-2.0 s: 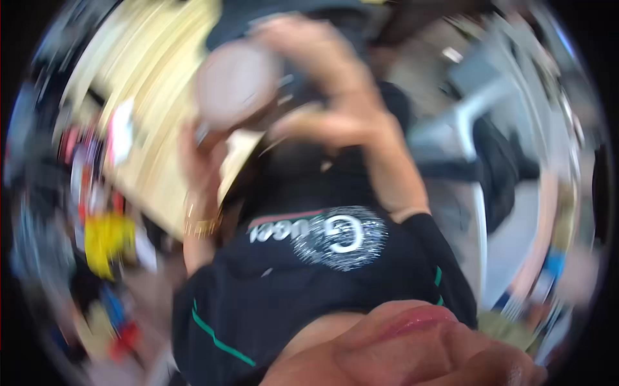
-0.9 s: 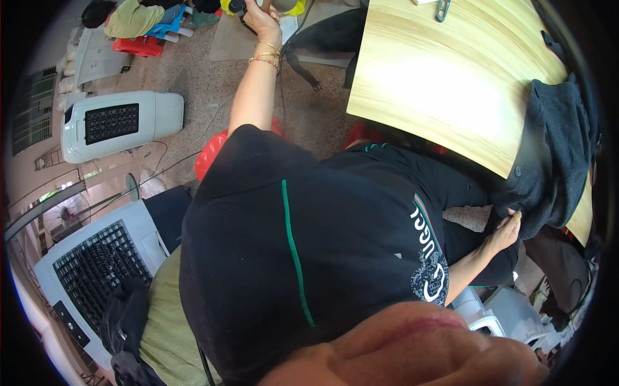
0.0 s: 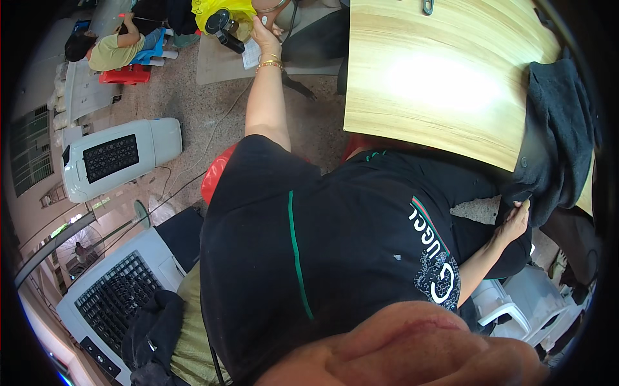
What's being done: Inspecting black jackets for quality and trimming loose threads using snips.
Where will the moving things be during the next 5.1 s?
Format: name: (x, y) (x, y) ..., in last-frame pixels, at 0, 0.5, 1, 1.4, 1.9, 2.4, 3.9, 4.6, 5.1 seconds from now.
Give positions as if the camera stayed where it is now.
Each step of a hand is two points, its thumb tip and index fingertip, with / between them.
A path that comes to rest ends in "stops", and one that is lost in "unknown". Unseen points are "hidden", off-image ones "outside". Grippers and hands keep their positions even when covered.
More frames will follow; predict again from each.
mug with pinkish-brown lid: (269, 9) (293, 2) stops
dark charcoal buttoned knit jacket: (551, 145) (558, 149) (547, 164) (547, 164) (576, 175) (580, 172) (539, 267) (515, 230) (520, 232)
left hand: (250, 16)/(270, 23) (249, 6)/(247, 7) outside outside (563, 185)/(569, 193) (565, 195)/(580, 194) unknown
right hand: (527, 203)/(517, 202) (522, 208)/(521, 200) (510, 226)/(528, 225) (498, 233)/(515, 224) (537, 211)/(570, 225) (565, 224)/(573, 213) (513, 376)/(520, 373) (499, 330)/(502, 326) (532, 287)/(534, 284)

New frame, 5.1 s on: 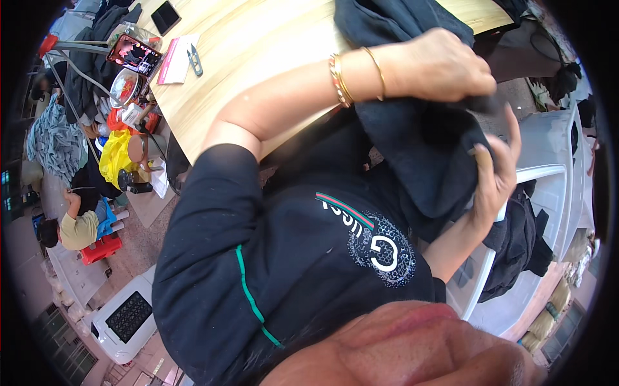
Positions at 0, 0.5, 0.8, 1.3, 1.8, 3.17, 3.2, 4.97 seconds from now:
dark charcoal buttoned knit jacket: (421, 121) (424, 117) (440, 119) (461, 119) (452, 119) (413, 75) (413, 76) (431, 96)
left hand: (467, 82)/(473, 83) (413, 45)/(410, 31) (391, 15)/(382, 16) (344, 2)/(338, 5) (365, 73)/(370, 64) (434, 132)/(434, 113) (433, 130)/(432, 111) (387, 80)/(382, 74)
right hand: (479, 144)/(478, 140) (492, 152)/(496, 143) (526, 150)/(525, 137) (563, 150)/(556, 134) (554, 137)/(549, 123) (446, 134)/(443, 116) (445, 134)/(442, 116) (486, 181)/(490, 169)

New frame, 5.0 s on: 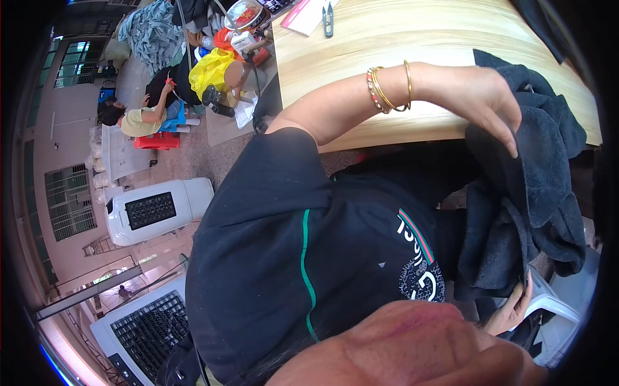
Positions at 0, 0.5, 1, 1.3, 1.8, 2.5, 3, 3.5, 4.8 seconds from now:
dark charcoal buttoned knit jacket: (527, 179) (529, 205) (533, 161) (526, 158) (529, 158) (530, 158) (529, 212) (507, 217) (554, 228)
left hand: (506, 152)/(504, 141) (509, 100)/(511, 105) (548, 227)/(549, 207) (532, 228)/(535, 215) (521, 231)/(534, 218) (516, 234)/(527, 226) (514, 207)/(525, 210) (492, 122)/(514, 130) (508, 208)/(532, 190)
right hand: (523, 287)/(532, 279) (561, 307)/(569, 301) (531, 250)/(541, 241) (528, 240)/(537, 230) (529, 241)/(536, 230) (524, 242)/(539, 232) (515, 239)/(536, 232) (482, 276)/(497, 269) (518, 238)/(534, 237)

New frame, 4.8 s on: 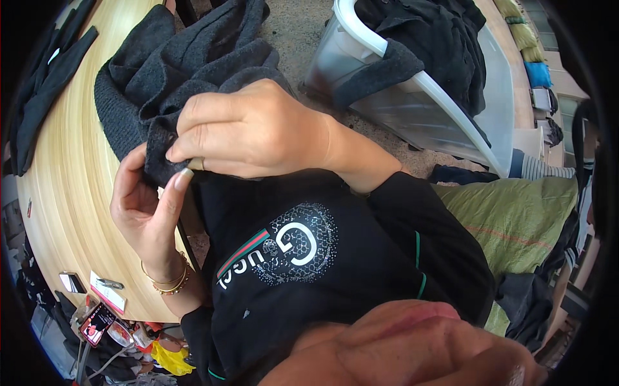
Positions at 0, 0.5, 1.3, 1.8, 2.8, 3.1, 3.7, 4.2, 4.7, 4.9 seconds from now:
dark charcoal buttoned knit jacket: (184, 82) (182, 79) (183, 87) (197, 85) (208, 85) (205, 80) (201, 69) (200, 77) (210, 81) (203, 83)
left hand: (179, 175)/(155, 143) (179, 177)/(158, 154) (179, 163)/(167, 157) (158, 147)/(151, 139) (154, 187)/(149, 177) (172, 181)/(171, 175) (181, 184)/(161, 133) (163, 143)/(156, 120) (166, 161)/(154, 141) (169, 167)/(157, 150)
right hand: (199, 156)/(179, 148) (203, 160)/(155, 151) (200, 153)/(190, 139) (260, 117)/(247, 100) (224, 211)/(213, 208) (210, 194)/(203, 186) (196, 162)/(186, 156) (191, 154)/(174, 150) (198, 169)/(151, 161) (197, 174)/(164, 158)

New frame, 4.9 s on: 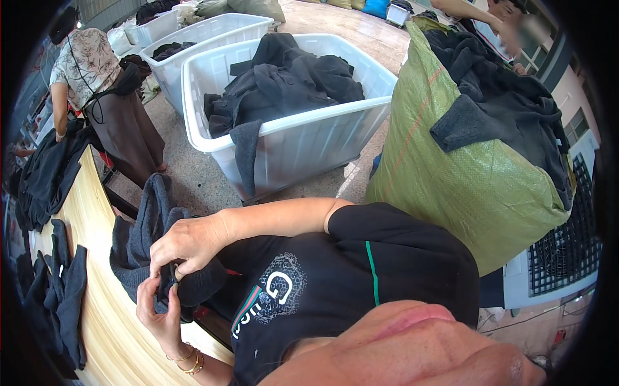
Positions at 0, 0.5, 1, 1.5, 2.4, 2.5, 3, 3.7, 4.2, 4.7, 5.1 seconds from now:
dark charcoal buttoned knit jacket: (155, 234) (148, 245) (137, 277) (144, 287) (149, 267) (146, 257) (150, 246) (150, 243) (147, 252) stops
left hand: (171, 289)/(157, 280) (162, 287)/(152, 283) (158, 282)/(148, 277) (155, 281)/(148, 276) (165, 279)/(160, 275) (162, 274)/(158, 269) stops
right hand: (181, 277)/(158, 275) (170, 277)/(159, 267) (163, 265)/(155, 255) (157, 266)/(150, 256) (176, 273)/(172, 266) (174, 269)/(169, 262) (169, 276)/(167, 266) stops

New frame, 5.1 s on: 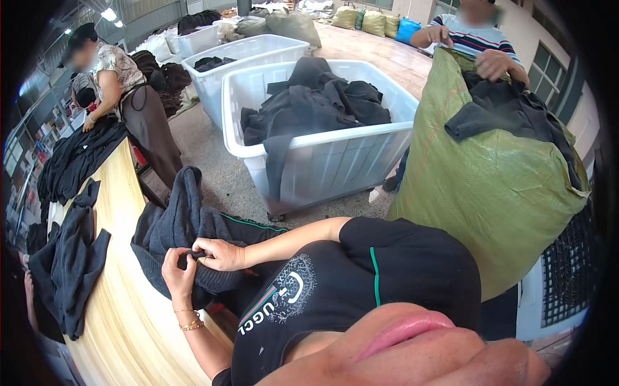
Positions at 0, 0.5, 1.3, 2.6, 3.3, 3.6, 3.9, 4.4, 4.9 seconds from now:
dark charcoal buttoned knit jacket: (184, 234) (182, 233) (182, 231) (180, 230) (181, 231) (181, 231) (183, 234) (186, 250) (193, 237)
left hand: (188, 257)/(186, 254) (188, 258)/(185, 254) (189, 255)/(187, 250) (188, 256)/(185, 252) (189, 257)/(186, 253) (189, 259)/(186, 255) (188, 260)/(187, 256) (169, 284)/(168, 278) (208, 252)/(186, 238)
right hand: (200, 261)/(196, 251) (200, 261)/(196, 251) (200, 260)/(197, 250) (201, 260)/(196, 250) (202, 262)/(197, 251) (203, 263)/(197, 252) (200, 264)/(196, 255) (193, 208)/(191, 181) (198, 177)/(196, 179)

